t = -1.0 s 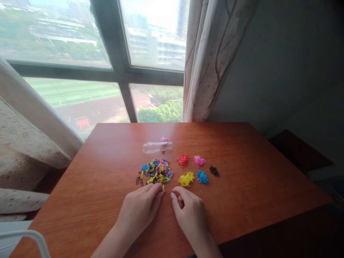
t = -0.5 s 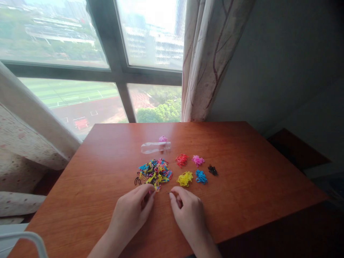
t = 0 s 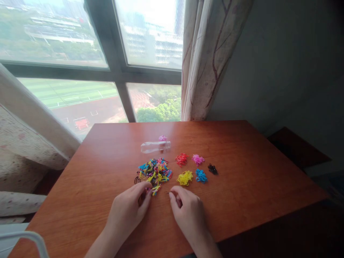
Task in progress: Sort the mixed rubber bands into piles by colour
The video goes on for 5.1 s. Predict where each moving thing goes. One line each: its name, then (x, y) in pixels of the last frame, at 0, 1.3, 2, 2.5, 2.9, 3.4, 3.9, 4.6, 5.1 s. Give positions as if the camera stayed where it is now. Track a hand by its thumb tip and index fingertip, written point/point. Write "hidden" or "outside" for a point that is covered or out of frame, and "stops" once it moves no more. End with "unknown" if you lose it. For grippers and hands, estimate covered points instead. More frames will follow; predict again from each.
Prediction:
black rubber band: (168, 192) (167, 192) (172, 198) (185, 198) (197, 193) (211, 181) (217, 177) (215, 172) hidden
yellow rubber band: (155, 191) (152, 190) (175, 187) (182, 192) (182, 192) (183, 190) (183, 189) (182, 185) hidden
left hand: (149, 191)/(151, 190) (147, 195)/(148, 195) (167, 186)/(170, 189) (177, 179)/(177, 182) (174, 193)/(175, 195) (176, 188)/(176, 192) (177, 188)/(176, 192) (176, 188)/(176, 191) (157, 186)/(159, 186)
right hand: (174, 194)/(171, 194) (174, 194)/(170, 195) (178, 200)/(174, 200) (191, 202)/(187, 200) (202, 195)/(199, 195) (215, 184)/(213, 185) (221, 179)/(220, 180) (220, 173)/(218, 173) (195, 188)/(190, 191)

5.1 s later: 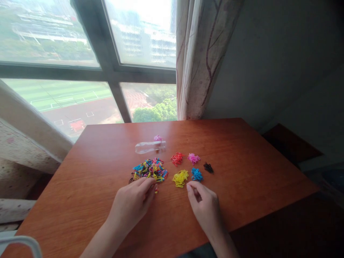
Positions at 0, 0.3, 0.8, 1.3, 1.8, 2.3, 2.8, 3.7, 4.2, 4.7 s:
yellow rubber band: hidden (154, 193) (152, 192) (152, 194) (155, 198) (154, 196) (178, 176) (176, 179) hidden hidden
left hand: (153, 187)/(154, 187) (141, 199)/(145, 195) (144, 199)/(148, 196) (145, 199)/(148, 192) (147, 201)/(153, 199) (146, 199)/(150, 197) (173, 181)/(174, 185) (176, 182)/(174, 184) (158, 176)/(161, 177) (145, 189)/(147, 188)
right hand: (191, 187)/(186, 190) (165, 198)/(162, 197) (160, 194)/(158, 198) (160, 194)/(159, 199) (161, 200)/(159, 205) (163, 199)/(160, 203) (165, 202)/(161, 206) (163, 202)/(161, 205) (161, 201)/(158, 201) (159, 197)/(156, 201)

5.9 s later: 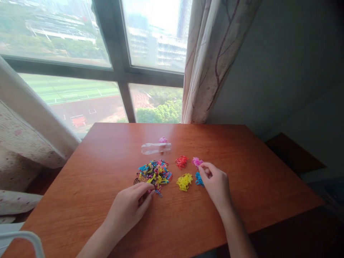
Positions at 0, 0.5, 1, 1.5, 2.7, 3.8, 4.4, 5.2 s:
black rubber band: hidden hidden (152, 195) (152, 195) hidden (169, 198) (166, 200) (215, 176)
left hand: (150, 193)/(154, 193) (150, 191)/(153, 192) (145, 189)/(147, 188) (149, 191)/(151, 191) (150, 192)/(151, 192) (153, 194)/(157, 193) stops
right hand: (201, 168)/(200, 169) (203, 163)/(202, 164) (189, 178)/(186, 178) (166, 199)/(163, 201) (166, 199)/(164, 202) (175, 202)/(171, 207) (174, 203)/(172, 208) (219, 176)/(218, 177)

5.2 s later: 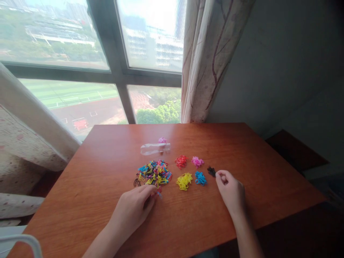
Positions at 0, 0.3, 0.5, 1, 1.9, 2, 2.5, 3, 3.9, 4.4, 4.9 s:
blue rubber band: (160, 195) (159, 194) (163, 191) (198, 174) hidden hidden hidden hidden hidden hidden hidden
pink rubber band: hidden hidden hidden (141, 192) (147, 196) (148, 196) (152, 198) (151, 198) (200, 163) hidden hidden
left hand: (153, 195)/(156, 195) (152, 194)/(155, 195) (156, 192)/(158, 194) (193, 179)/(194, 181) (166, 178)/(168, 180) (156, 183)/(157, 185) (145, 198)/(149, 197) stops
right hand: (218, 174)/(218, 176) (219, 175)/(218, 176) (213, 180)/(212, 181) (210, 186)/(208, 188) (202, 192)/(198, 193) (194, 196)/(189, 197) (162, 202)/(158, 204) (159, 200)/(156, 205) (205, 162)/(203, 164) (173, 193)/(169, 198) (166, 195)/(161, 193)

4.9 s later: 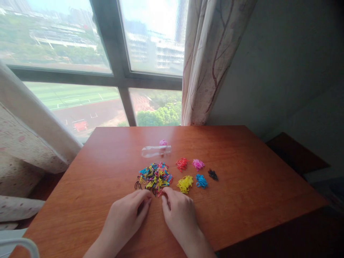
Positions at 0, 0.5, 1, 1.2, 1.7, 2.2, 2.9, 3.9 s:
red rubber band: (160, 193) (160, 193) (178, 180) (185, 165) hidden hidden hidden hidden
red rubber band: hidden hidden hidden hidden hidden (154, 197) (159, 193) (181, 160)
left hand: (147, 200)/(151, 201) (149, 201)/(152, 202) (149, 201)/(152, 202) (148, 201)/(151, 202) (149, 202)/(152, 202) (148, 200)/(151, 201) (155, 197)/(156, 199) (176, 161)/(176, 165)
right hand: (167, 197)/(162, 196) (165, 196)/(162, 198) (181, 183)/(178, 185) (189, 166)/(187, 167) (184, 174)/(182, 176) (162, 202)/(158, 205) (165, 202)/(161, 205) (166, 203)/(162, 207)

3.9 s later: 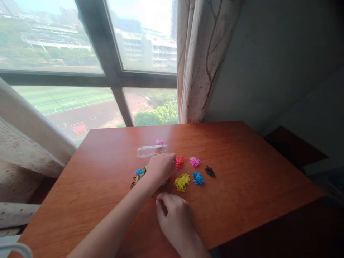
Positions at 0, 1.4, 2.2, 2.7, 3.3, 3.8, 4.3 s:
black rubber band: hidden (180, 186) (214, 175) hidden hidden hidden hidden
small clump of mixed rubber bands: hidden hidden hidden (155, 181) (154, 185) (151, 192) (152, 192)
left hand: (172, 161)/(172, 164) (145, 202)/(149, 202) (146, 203)/(149, 203) (143, 198)/(145, 188) (146, 203)/(153, 195) (142, 197)/(145, 189) (145, 202)/(150, 198)
right hand: (163, 203)/(159, 207) (183, 188)/(180, 189) (218, 175)/(216, 175) (181, 192)/(176, 191) (159, 195)/(157, 181) (164, 199)/(158, 195) (161, 196)/(157, 192)

